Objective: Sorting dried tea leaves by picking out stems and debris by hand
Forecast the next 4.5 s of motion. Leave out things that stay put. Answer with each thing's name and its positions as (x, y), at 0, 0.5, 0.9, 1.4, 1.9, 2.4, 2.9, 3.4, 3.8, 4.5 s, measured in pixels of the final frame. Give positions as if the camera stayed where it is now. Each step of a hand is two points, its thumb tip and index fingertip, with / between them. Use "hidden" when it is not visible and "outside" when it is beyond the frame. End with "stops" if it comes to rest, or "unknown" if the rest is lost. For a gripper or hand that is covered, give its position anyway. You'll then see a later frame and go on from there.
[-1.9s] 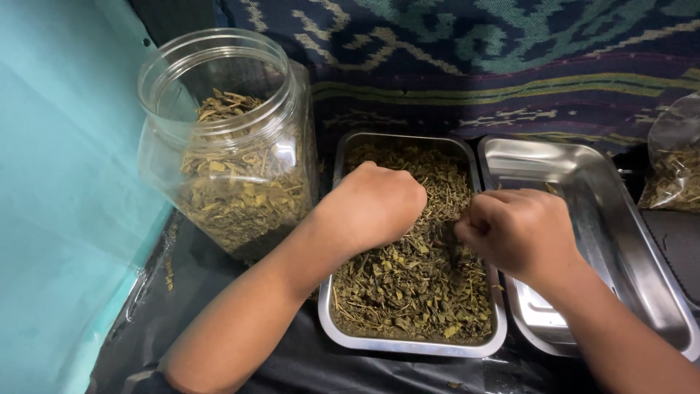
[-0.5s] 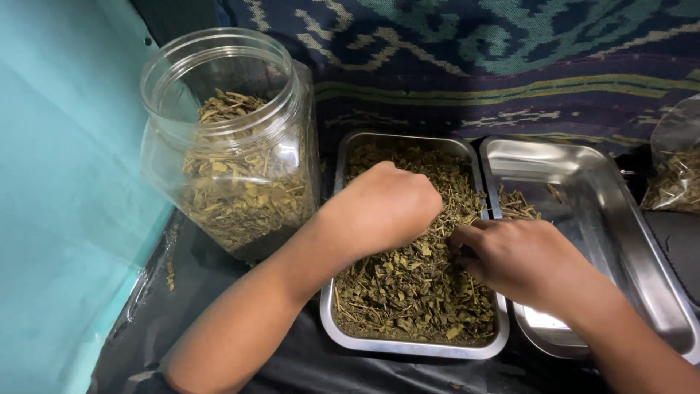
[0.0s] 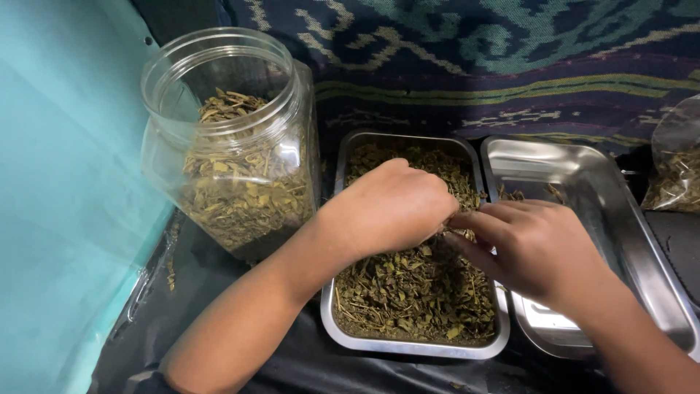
left hand: (434, 216)/(429, 225) (401, 207)/(402, 224) (426, 224)/(414, 219) (438, 220)/(426, 219) (417, 220)/(404, 222) (405, 217)/(399, 219) (403, 222)/(393, 221) (411, 225)/(397, 217) stops
right hand: (451, 240)/(455, 225) (467, 224)/(472, 227) (465, 229)/(470, 221) (464, 229)/(474, 227) (473, 232)/(480, 236) (525, 215)/(526, 204) (512, 246)/(508, 218) (532, 214)/(568, 232) (499, 229)/(514, 226) (493, 218)/(505, 209)

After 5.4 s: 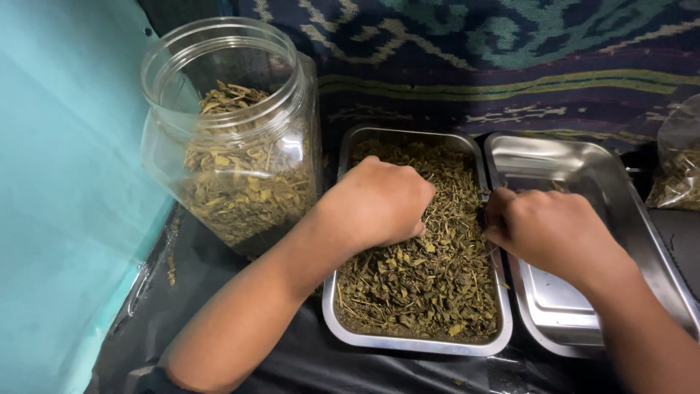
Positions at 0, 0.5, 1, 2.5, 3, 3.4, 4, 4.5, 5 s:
curled dried tea leaf: hidden hidden hidden hidden (486, 166) (491, 165) (490, 195) (464, 81) (296, 19)
left hand: (415, 222)/(405, 214) (417, 225)/(404, 212) (422, 227)/(410, 208) (474, 228)/(449, 216) (471, 187)/(462, 176) (484, 178)/(464, 174) (482, 196)/(464, 195) (453, 94)/(434, 97) (266, 37)/(260, 54)
right hand: (491, 230)/(509, 216) (529, 203)/(548, 183) (477, 235)/(473, 223) (472, 224)/(471, 205) (481, 208)/(473, 172) (490, 209)/(507, 170) (501, 189)/(502, 180) (456, 240)/(447, 214) (454, 240)/(450, 222)

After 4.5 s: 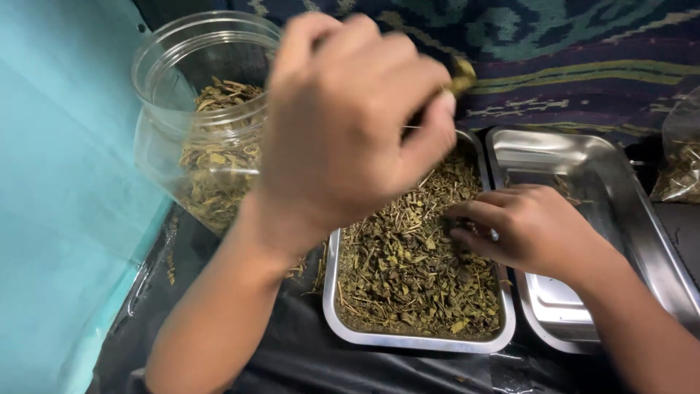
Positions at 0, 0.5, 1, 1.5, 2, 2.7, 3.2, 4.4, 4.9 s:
curled dried tea leaf: (462, 77) (287, 15) hidden hidden hidden hidden hidden hidden hidden
left hand: (450, 91)/(431, 94) (257, 33)/(251, 52) (231, 40)/(199, 102) (278, 50)/(235, 112) (419, 143)/(401, 133) (425, 162)/(406, 152) (433, 192)/(405, 176) (414, 206)/(420, 221) (410, 178)/(419, 195)
right hand: (456, 239)/(447, 213) (454, 238)/(450, 221) (454, 239)/(449, 222) (455, 236)/(455, 229) (454, 236)/(438, 206) (469, 214)/(465, 206) (528, 201)/(528, 205) (465, 229)/(455, 205) (472, 224)/(484, 216)

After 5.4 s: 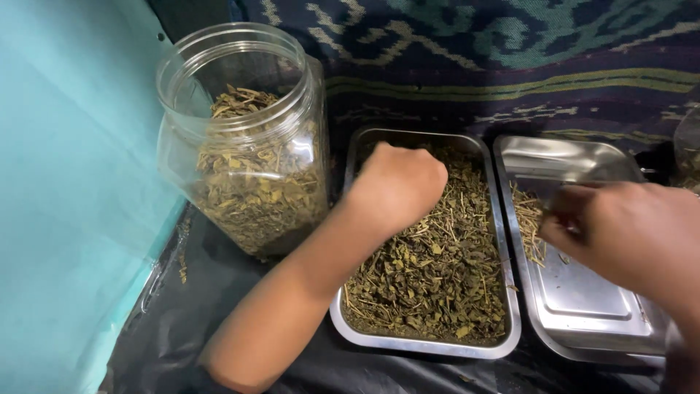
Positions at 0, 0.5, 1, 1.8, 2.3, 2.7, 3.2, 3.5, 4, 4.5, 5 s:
left hand: (418, 180)/(421, 195) (414, 184)/(421, 202) (427, 190)/(437, 205) (440, 195)/(445, 210) (461, 201)/(461, 216) (468, 203)/(456, 209) (478, 205)/(461, 218) (459, 219)/(448, 224) (474, 214)/(461, 213) stops
right hand: (542, 225)/(605, 248) (512, 241)/(528, 209) (490, 248)/(497, 216) (486, 249)/(493, 217) (485, 233)/(505, 228) (487, 228)/(506, 227) (496, 225)/(510, 232) (499, 227)/(519, 238) (493, 228)/(508, 235) (492, 232)/(493, 222) (487, 232)/(493, 226)

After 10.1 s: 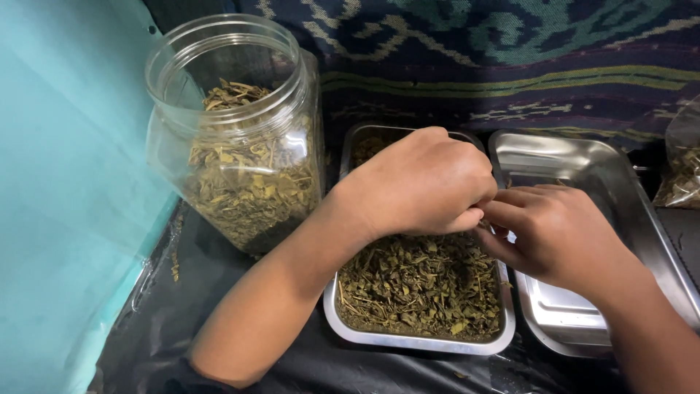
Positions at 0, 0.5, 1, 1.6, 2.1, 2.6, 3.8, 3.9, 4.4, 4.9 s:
small bunch of tea stems: hidden (483, 223) (480, 217) (480, 215) (490, 214) (504, 209) hidden hidden hidden hidden
left hand: (477, 208)/(459, 205) (471, 208)/(455, 206) (467, 209)/(450, 208) (460, 211)/(438, 212) (468, 212)/(447, 209) (472, 205)/(448, 206) (465, 206)/(458, 196) (461, 212)/(453, 196) (404, 189)/(400, 205) (422, 202)/(414, 202)
right hand: (480, 229)/(481, 220) (483, 225)/(483, 215) (483, 223)/(485, 217) (485, 222)/(484, 211) (497, 224)/(512, 217) (514, 212)/(520, 206) (520, 231)/(513, 197) (485, 257)/(483, 237) (457, 258)/(464, 240) (455, 253)/(463, 243)

